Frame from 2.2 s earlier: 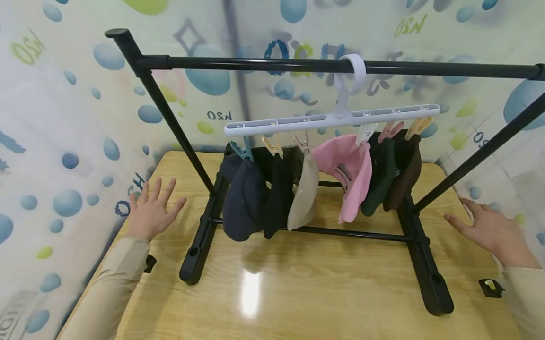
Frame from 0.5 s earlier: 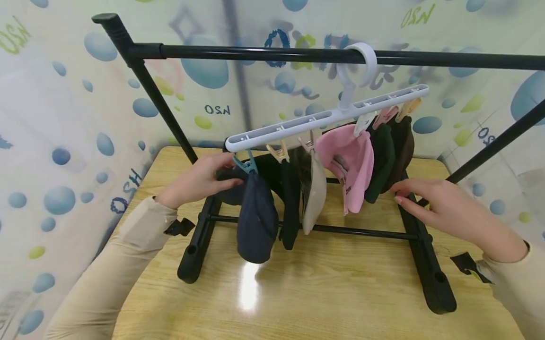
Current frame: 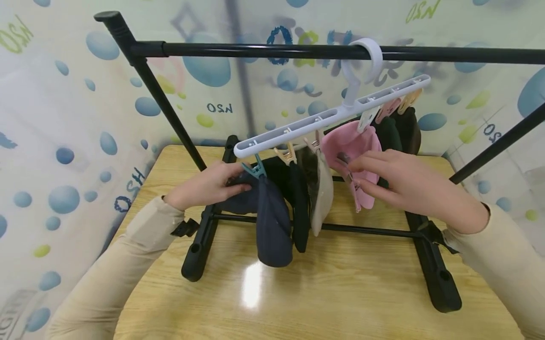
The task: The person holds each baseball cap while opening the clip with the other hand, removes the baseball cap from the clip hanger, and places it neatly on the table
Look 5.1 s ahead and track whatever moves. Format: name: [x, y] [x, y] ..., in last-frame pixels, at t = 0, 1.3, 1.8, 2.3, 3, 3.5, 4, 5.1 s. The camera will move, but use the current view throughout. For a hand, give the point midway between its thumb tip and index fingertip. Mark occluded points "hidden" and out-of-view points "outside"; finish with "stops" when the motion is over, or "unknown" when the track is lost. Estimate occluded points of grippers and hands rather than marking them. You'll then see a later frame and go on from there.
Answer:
navy baseball cap: [269, 215] [288, 230] [277, 223] [275, 218] [275, 223] [272, 231] [247, 228] [228, 216]
left hand: [243, 186] [264, 188] [253, 182] [250, 180] [251, 183] [265, 187] [245, 193] [223, 180]
right hand: [346, 181] [268, 184] [256, 167] [257, 160] [262, 167] [261, 156] [257, 153] [258, 149]

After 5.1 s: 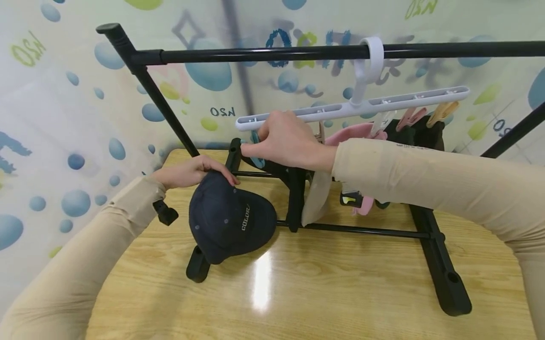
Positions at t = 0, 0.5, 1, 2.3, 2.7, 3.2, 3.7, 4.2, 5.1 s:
black baseball cap: [295, 194] [295, 194] [295, 194] [295, 194] [295, 194] [295, 194] [264, 162] [263, 164] [262, 178]
lavender plastic clip hanger: [355, 108] [356, 107] [357, 107] [351, 107] [346, 105] [338, 106] [324, 108] stops
left hand: [224, 182] [219, 178] [219, 181] [232, 191] [233, 190] [231, 173] [253, 150] [248, 153] [249, 166]
right hand: [255, 150] [255, 149] [256, 149] [300, 145] [373, 120] [363, 119] [350, 117] [354, 117] [304, 148]

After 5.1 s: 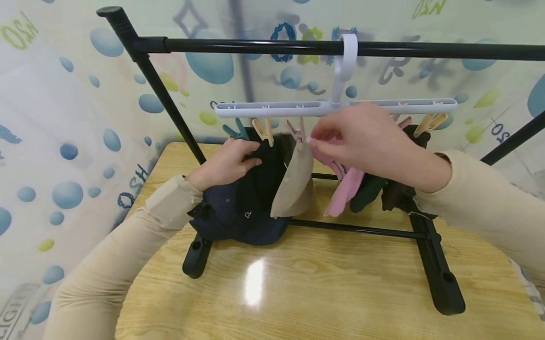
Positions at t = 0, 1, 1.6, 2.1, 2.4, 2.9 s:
black baseball cap: [266, 175] [272, 189] [272, 188] [279, 188] [279, 190] [275, 192]
lavender plastic clip hanger: [334, 108] [336, 105] [340, 106] [340, 103] [342, 101] [350, 102]
left hand: [251, 162] [257, 177] [260, 175] [258, 173] [252, 175] [247, 174]
right hand: [309, 145] [265, 142] [269, 133] [271, 131] [274, 122] [274, 117]

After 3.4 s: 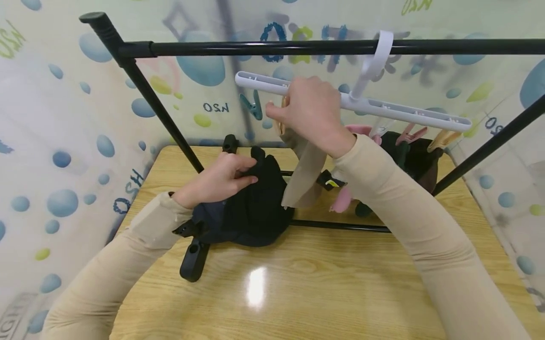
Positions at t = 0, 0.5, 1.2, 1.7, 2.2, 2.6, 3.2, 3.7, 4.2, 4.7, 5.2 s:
black baseball cap: [258, 200] [261, 201] [252, 212] [248, 213] [243, 210] [244, 211] [243, 220] stops
beige baseball cap: [304, 173] [304, 173] [304, 173] [304, 173] [304, 173] [304, 173] [304, 173] [304, 173] [304, 173] [286, 173] [282, 172]
lavender plastic clip hanger: [352, 101] [358, 102] [355, 102] [362, 105] [353, 105] [356, 104] [345, 108] [331, 108] stops
left hand: [243, 177] [241, 179] [222, 190] [220, 194] [219, 195] [219, 194] [212, 185] [224, 173] [262, 178] [281, 176] [273, 174]
right hand: [277, 114] [280, 112] [278, 112] [286, 115] [357, 121] [376, 113] [363, 114] [352, 114] stops

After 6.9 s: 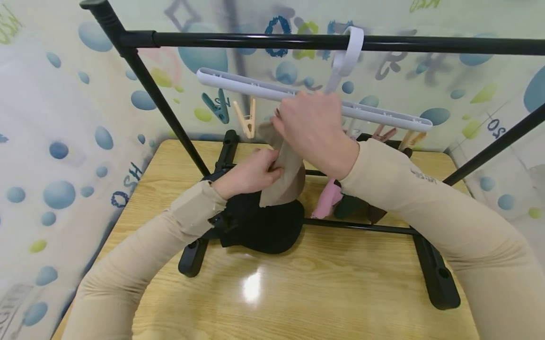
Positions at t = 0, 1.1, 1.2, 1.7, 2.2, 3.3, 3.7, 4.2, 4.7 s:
beige baseball cap: [287, 175] [291, 179] [291, 188] [286, 195] [287, 198] [272, 209] stops
lavender plastic clip hanger: [325, 101] [322, 95] [322, 93] [329, 93] [331, 94] [340, 100] [345, 103] [346, 106] [335, 100]
left hand: [274, 172] [275, 179] [274, 183] [270, 190] [271, 194] [246, 199] [240, 208] [237, 209] [231, 204]
right hand: [281, 123] [287, 112] [288, 109] [290, 109] [292, 112] [320, 117] [370, 112] [384, 119] [392, 113]

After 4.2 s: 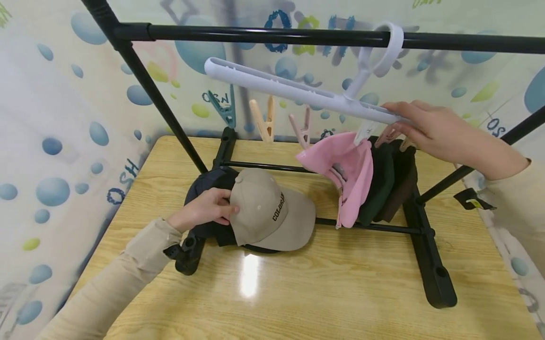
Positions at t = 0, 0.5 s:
lavender plastic clip hanger: [347, 104] [335, 97]

